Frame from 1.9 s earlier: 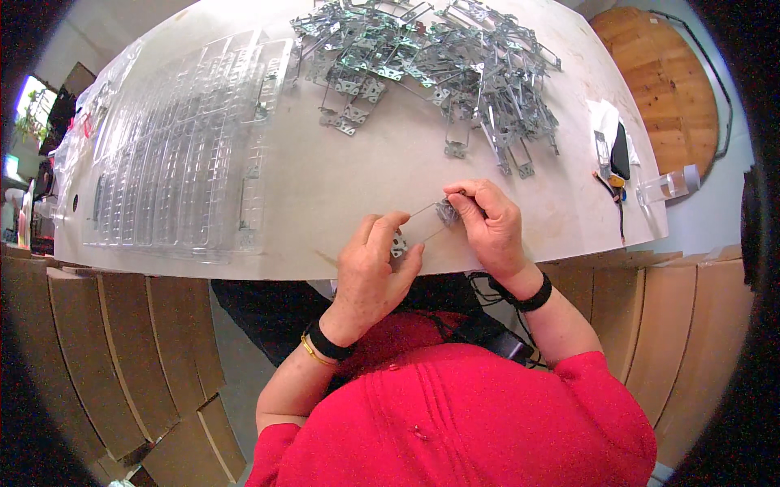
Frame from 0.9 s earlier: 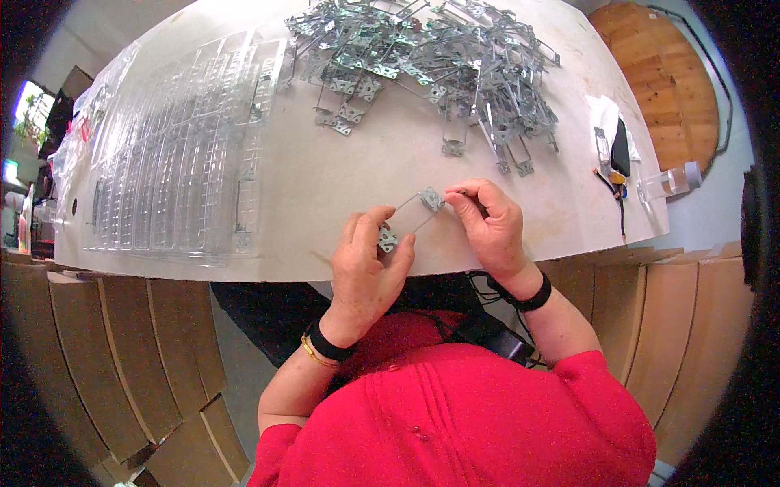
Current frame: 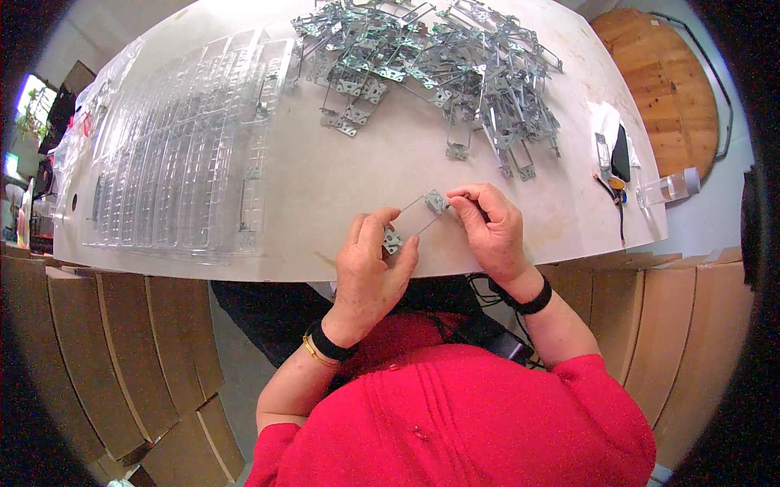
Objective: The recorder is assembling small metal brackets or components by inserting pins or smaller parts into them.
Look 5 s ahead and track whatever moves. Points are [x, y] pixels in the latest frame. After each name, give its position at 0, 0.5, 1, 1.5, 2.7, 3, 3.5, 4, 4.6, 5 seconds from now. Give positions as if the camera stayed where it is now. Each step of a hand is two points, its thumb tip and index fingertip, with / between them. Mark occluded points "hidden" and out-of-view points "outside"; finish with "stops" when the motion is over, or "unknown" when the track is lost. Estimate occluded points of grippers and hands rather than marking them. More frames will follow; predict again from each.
metal wire bracket with end plates: [413, 222] [413, 221] [415, 222] [421, 223] [417, 226] [411, 221] [410, 224] [407, 217] [425, 235] [424, 237]
left hand: [412, 242]/[398, 211] [412, 243]/[397, 212] [412, 242]/[398, 211] [408, 241]/[401, 207] [414, 229]/[405, 205] [397, 230]/[398, 205] [412, 251]/[401, 208] [409, 247]/[398, 197] [425, 253]/[419, 213] [429, 252]/[424, 214]
right hand: [453, 201]/[456, 197] [452, 202]/[456, 201] [452, 201]/[457, 200] [452, 203]/[460, 203] [444, 216]/[439, 203] [442, 216]/[445, 199] [443, 213]/[449, 202] [449, 205]/[455, 196] stops

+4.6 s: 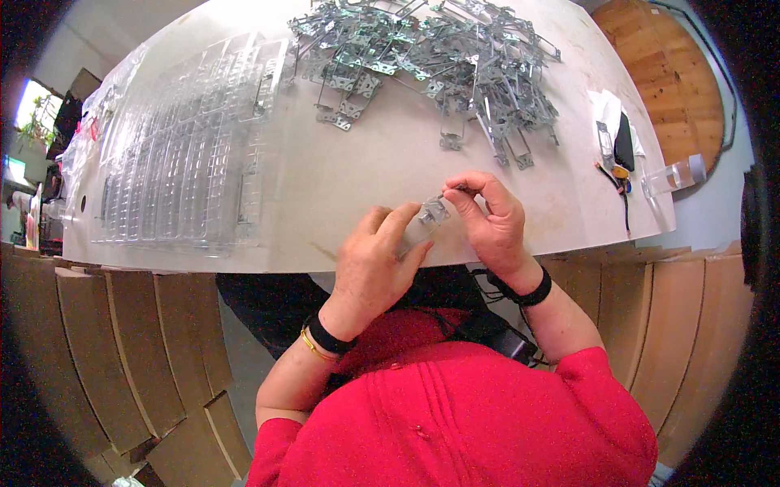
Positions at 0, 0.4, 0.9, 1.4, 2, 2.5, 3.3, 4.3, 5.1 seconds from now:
metal wire bracket with end plates: [420, 226] [420, 228] [420, 228] [420, 227] [420, 228] [413, 222] [411, 221] [412, 221] [426, 206]

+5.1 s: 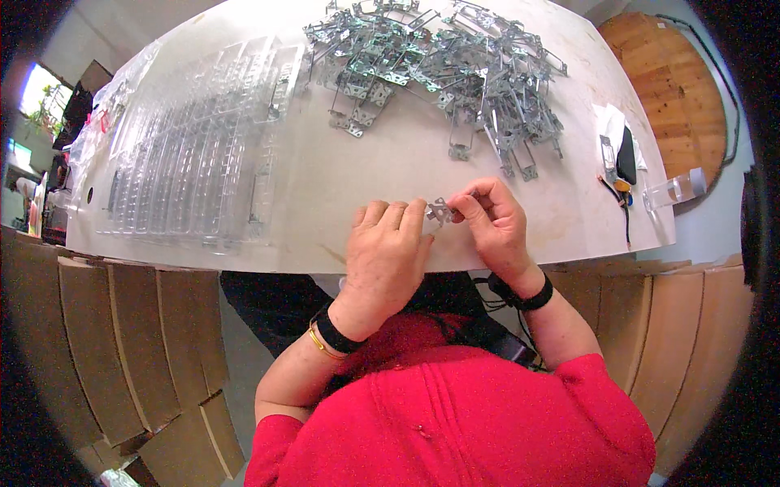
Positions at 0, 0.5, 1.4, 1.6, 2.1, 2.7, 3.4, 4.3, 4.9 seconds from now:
metal wire bracket with end plates: [433, 213] [406, 215] [405, 221] [413, 231] [203, 210] [113, 139] [138, 122] [124, 133] [108, 146]
small metal pin tool: [461, 202] [475, 192] [475, 202] [477, 200] [472, 192] [474, 191] [481, 195] [476, 200] [511, 219]
left hand: [426, 237]/[422, 204] [419, 226]/[393, 196] [395, 235]/[389, 223] [404, 244]/[398, 238] [221, 199]/[215, 191] [111, 154]/[114, 152] [128, 136]/[128, 136] [120, 128]/[124, 127] [399, 230]/[395, 221]
right hand: [458, 199]/[461, 197] [469, 190]/[471, 189] [479, 187]/[480, 189] [484, 185]/[484, 187] [477, 178]/[477, 184] [475, 176]/[477, 179] [486, 178]/[491, 183] [479, 192]/[482, 191] [513, 212]/[516, 215]

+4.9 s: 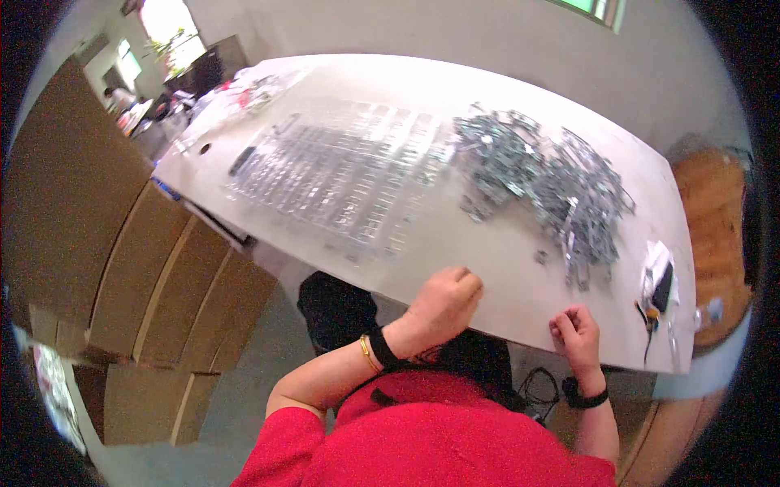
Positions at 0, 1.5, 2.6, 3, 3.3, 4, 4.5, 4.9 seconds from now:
small metal pin tool: [557, 320] [576, 343] [578, 334] stops
left hand: [478, 298]/[478, 290] [464, 297]/[461, 295] [499, 186]/[465, 165] [478, 176]/[446, 171] [481, 173]/[450, 171] [483, 169]/[464, 162] [484, 162]/[451, 159] [487, 159]/[458, 159]
right hand: [561, 315]/[562, 318] [574, 344]/[578, 342] [578, 336]/[581, 335] stops

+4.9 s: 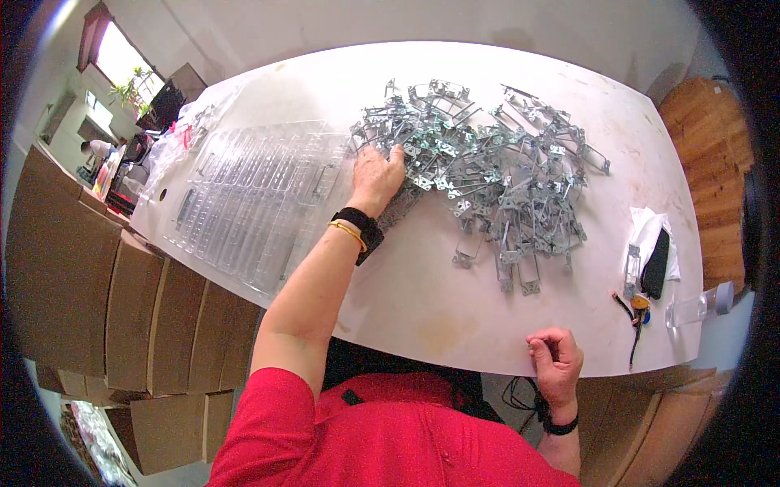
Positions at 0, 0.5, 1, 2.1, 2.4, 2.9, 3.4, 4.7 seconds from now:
metal wire bracket with end plates: hidden hidden hidden hidden [390, 203] [374, 213] [375, 218] [386, 226]
left hand: [398, 147]/[373, 154] [406, 148]/[388, 164] [395, 153]/[386, 157] [395, 176]/[391, 174] [388, 182]/[384, 185] [369, 207]/[366, 208] [354, 217]/[353, 219] [403, 234]/[404, 226]

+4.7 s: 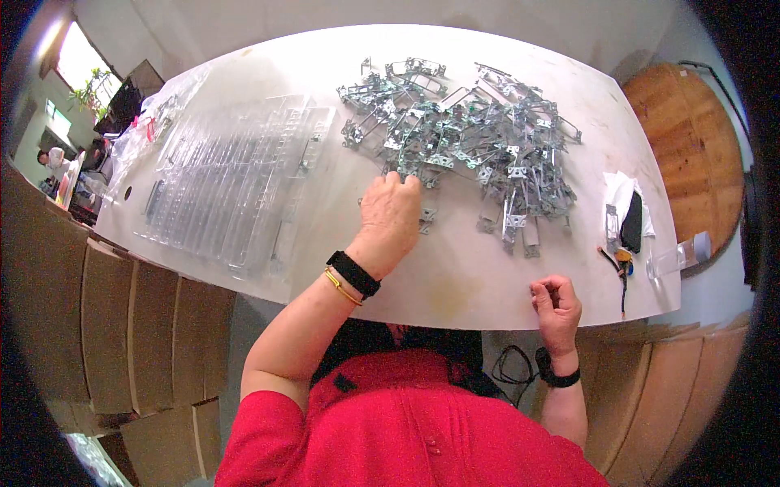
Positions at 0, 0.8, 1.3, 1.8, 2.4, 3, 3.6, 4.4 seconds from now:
small metal pin tool: [535, 285] [535, 284] [539, 286] [542, 283] [544, 283] [533, 286] [461, 293] [451, 285]
metal wire bracket with end plates: hidden hidden [407, 224] [388, 261] [392, 264] [398, 267] [382, 272] [394, 279]
left hand: [405, 205]/[406, 197] [383, 155]/[387, 149] [376, 221]/[381, 228] [364, 256]/[358, 249] [423, 288]/[426, 267] [380, 268]/[385, 258] [352, 285]/[355, 252] [371, 282]/[369, 259]
right hand: [536, 286]/[541, 286] [535, 286]/[540, 286] [540, 285]/[544, 286] [544, 281]/[547, 282] [545, 283]/[548, 283] [534, 283]/[539, 282] [464, 295]/[463, 286] [455, 287]/[453, 279]

